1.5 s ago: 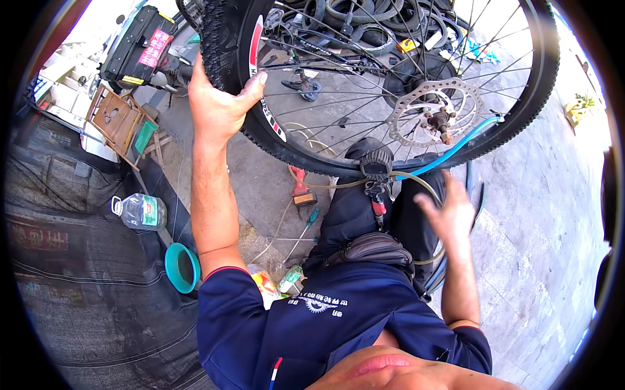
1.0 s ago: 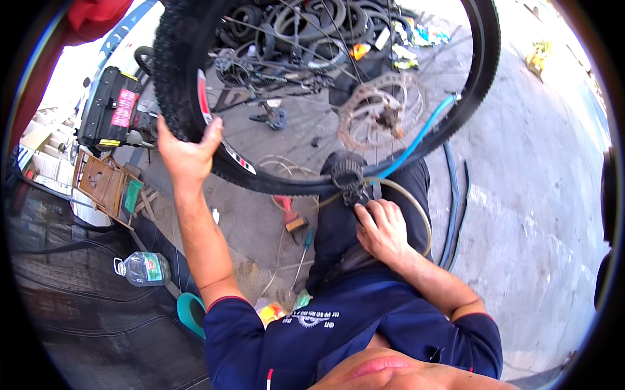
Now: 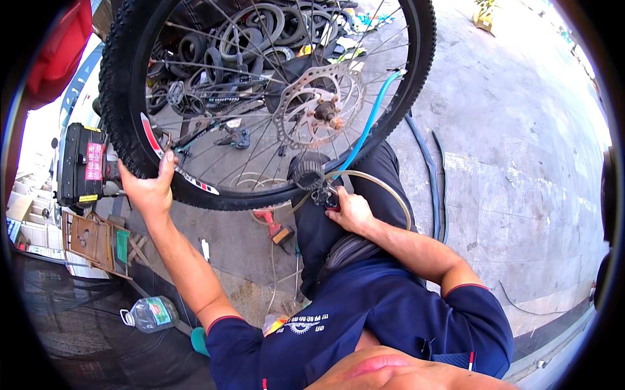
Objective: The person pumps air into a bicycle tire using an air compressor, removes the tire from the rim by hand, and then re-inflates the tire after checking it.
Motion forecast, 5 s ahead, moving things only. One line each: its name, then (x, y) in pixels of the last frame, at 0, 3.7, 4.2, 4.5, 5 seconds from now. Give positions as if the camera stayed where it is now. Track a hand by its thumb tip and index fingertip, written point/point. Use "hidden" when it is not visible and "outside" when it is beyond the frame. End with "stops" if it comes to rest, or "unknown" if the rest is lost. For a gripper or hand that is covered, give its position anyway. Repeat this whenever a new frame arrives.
bicycle wheel with knobby black tire: (278, 83) hidden hidden hidden (249, 106)
right hand: (328, 212)/(340, 197) (341, 224)/(349, 199) (331, 208)/(340, 191) (323, 216)/(327, 194) (322, 216)/(326, 196)

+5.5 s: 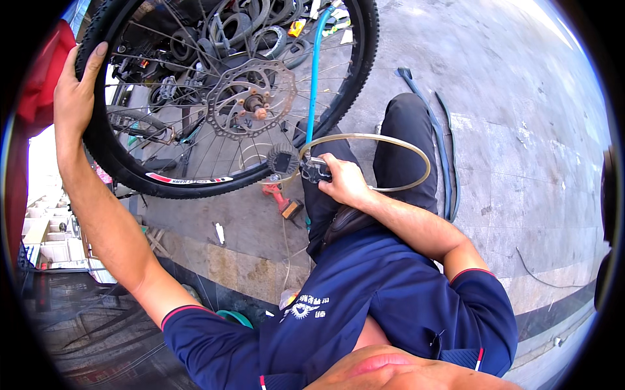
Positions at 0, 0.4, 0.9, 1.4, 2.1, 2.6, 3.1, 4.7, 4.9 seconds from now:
bicycle wheel with knobby black tire: (234, 83) (233, 83) (223, 97) (229, 101) (233, 93) (237, 95) (236, 94) (180, 225) (179, 244)
tire inflator with gauge and hose: (311, 169) (313, 168) (320, 154) (315, 160) (309, 159) (309, 159) (311, 166) (278, 188) (288, 176)
left hand: (102, 48)/(90, 48) (70, 38)/(110, 41) (80, 36)/(112, 55) (73, 38)/(110, 48) (79, 55)/(109, 57) (85, 70)/(105, 68) (74, 35)/(110, 45) (134, 227)/(119, 235) (140, 246)/(126, 257)
right hand: (322, 182)/(322, 160) (326, 180)/(322, 154) (332, 171)/(329, 141) (327, 176)/(325, 152) (342, 22)/(347, 7) (348, 12)/(351, 9) (332, 34)/(327, 31) (257, 194)/(264, 205) (259, 264)/(267, 264)

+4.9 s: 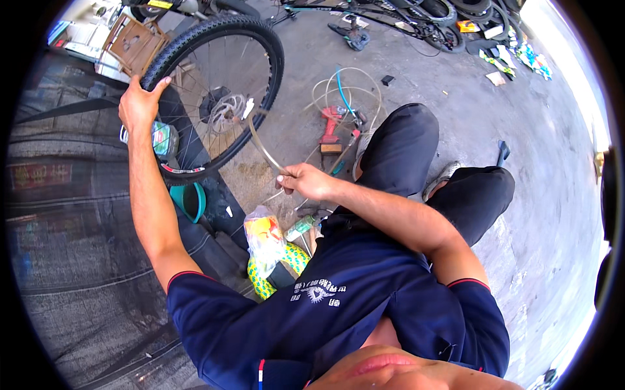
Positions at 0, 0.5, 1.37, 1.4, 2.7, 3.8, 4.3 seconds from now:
bicycle wheel with knobby black tire: (213, 102) (211, 59) outside outside outside outside outside
tire inflator with gauge and hose: (356, 122) (340, 122) stops
left hand: (169, 78)/(142, 79) (174, 55)/(146, 66) outside outside outside stops
right hand: (280, 187)/(285, 190) (226, 152)/(228, 97) (347, 32)/(357, 8) (346, 31)/(356, 8) (349, 25)/(354, 6) (343, 26)/(349, 5) (352, 25)/(355, 4)

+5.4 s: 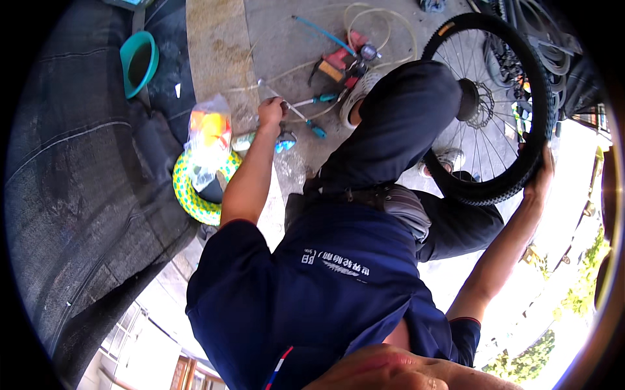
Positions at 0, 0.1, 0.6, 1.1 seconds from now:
bicycle wheel with knobby black tire: (485, 107) (476, 123) stops
socket wrench with teal handle: (307, 101) (307, 101) (307, 101) (272, 59)
left hand: (282, 97)/(282, 99) (287, 115)/(283, 114) (291, 111)/(291, 102) (274, 62)/(268, 60)
right hand: (545, 140)/(536, 131) (531, 144)/(522, 139) (514, 151)/(520, 153) (515, 161)/(526, 147)

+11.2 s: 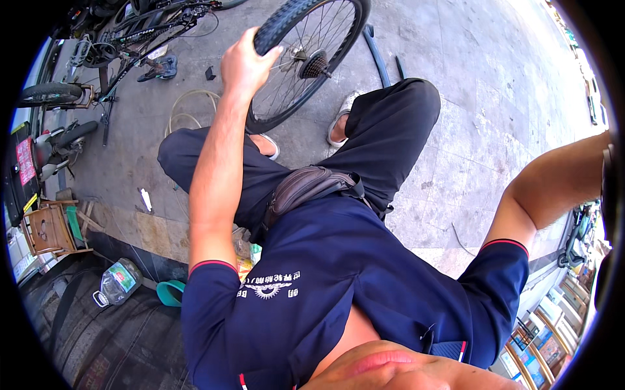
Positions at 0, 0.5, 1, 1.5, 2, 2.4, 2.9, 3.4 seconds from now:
bicycle wheel with knobby black tire: (305, 58) (295, 53) (300, 48) (297, 54) (291, 54) (291, 54) (355, 25) (274, 58)
socket wrench with teal handle: hidden (493, 26) (410, 52) (363, 74) (330, 122) stops
left hand: (276, 53)/(258, 38) (267, 90)/(247, 78) (289, 22)/(270, 11) (263, 35)/(245, 26) (239, 52)/(225, 44) (242, 51)/(228, 45) (230, 57)/(222, 39) (204, 59)/(193, 47)

